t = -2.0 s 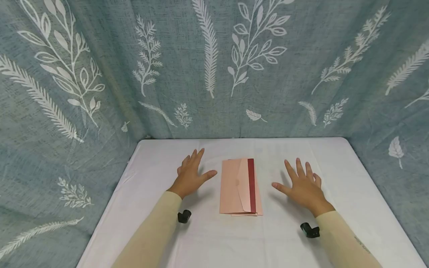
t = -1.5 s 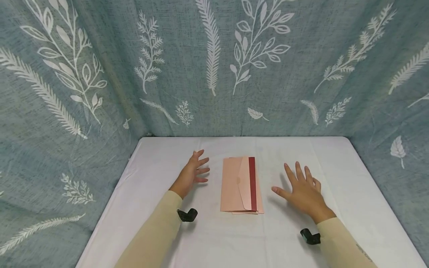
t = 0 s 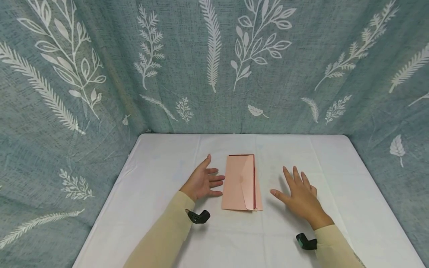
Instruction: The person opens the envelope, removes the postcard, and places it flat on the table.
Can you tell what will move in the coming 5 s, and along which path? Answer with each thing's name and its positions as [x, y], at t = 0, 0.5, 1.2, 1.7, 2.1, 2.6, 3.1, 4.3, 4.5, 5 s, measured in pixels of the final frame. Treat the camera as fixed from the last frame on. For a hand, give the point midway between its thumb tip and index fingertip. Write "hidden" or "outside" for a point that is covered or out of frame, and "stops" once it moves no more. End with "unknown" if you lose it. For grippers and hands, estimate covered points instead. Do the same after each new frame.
pink envelope: [239, 182] [243, 184] [245, 184] [249, 186] [252, 186] [255, 186] [255, 187] [251, 201] stops
left hand: [207, 162] [210, 161] [215, 165] [221, 168] [229, 174] [232, 175] [232, 175] [228, 190] [227, 191] [229, 186]

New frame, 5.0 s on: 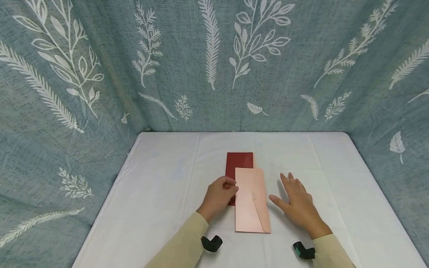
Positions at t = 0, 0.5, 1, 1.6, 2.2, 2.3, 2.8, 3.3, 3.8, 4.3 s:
left hand: [228, 185] [242, 195] unknown
right hand: [265, 183] [254, 187] [246, 190] [244, 196] [244, 195] [244, 195] [245, 195] [248, 192] [252, 189] [259, 188]

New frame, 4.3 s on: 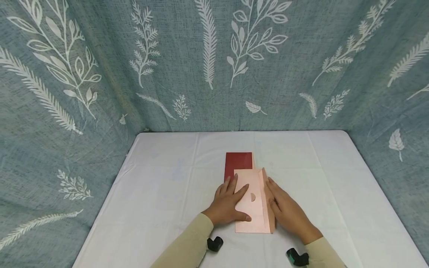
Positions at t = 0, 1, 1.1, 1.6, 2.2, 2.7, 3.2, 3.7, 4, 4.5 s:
left hand: [240, 198] [241, 198] [241, 197] [248, 193] [250, 191] [254, 191] stops

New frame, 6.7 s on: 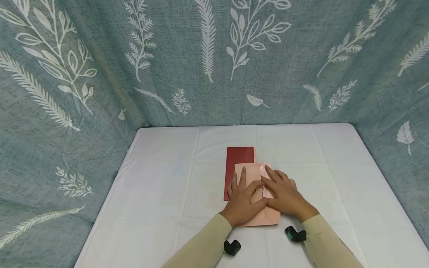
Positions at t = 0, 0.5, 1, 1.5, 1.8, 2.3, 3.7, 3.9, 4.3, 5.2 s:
green postcard with white text: hidden [263, 192] [264, 189] [264, 189] [265, 189] [266, 190] [270, 190] [270, 190] [271, 190] [274, 190]
right hand: [250, 186] [251, 185] [252, 185] [253, 185] [253, 186] [255, 186] [262, 187] [264, 187] [266, 187] [271, 187]

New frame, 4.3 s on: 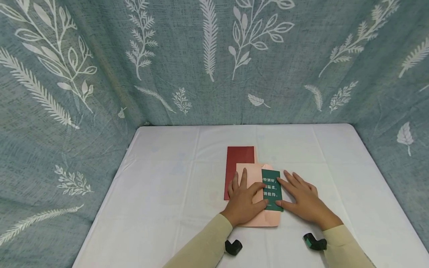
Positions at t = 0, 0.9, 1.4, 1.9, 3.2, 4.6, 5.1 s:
green postcard with white text: [271, 190] [274, 190] [275, 187] [275, 187] [278, 187] [303, 184] [312, 183]
right hand: [266, 187] [272, 187] [279, 177] [280, 173] [278, 179] [303, 177] [312, 176]

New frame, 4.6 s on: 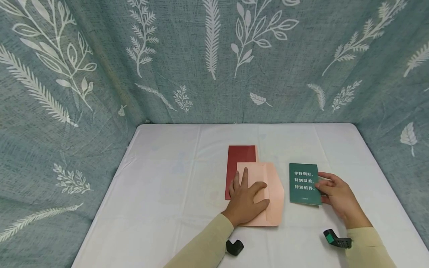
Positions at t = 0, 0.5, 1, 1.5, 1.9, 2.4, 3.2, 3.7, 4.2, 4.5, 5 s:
green postcard with white text: [305, 184] [314, 184] [319, 183] stops
right hand: [305, 177] [314, 176] [319, 176] [326, 174] [324, 171] [281, 177] [262, 190] stops

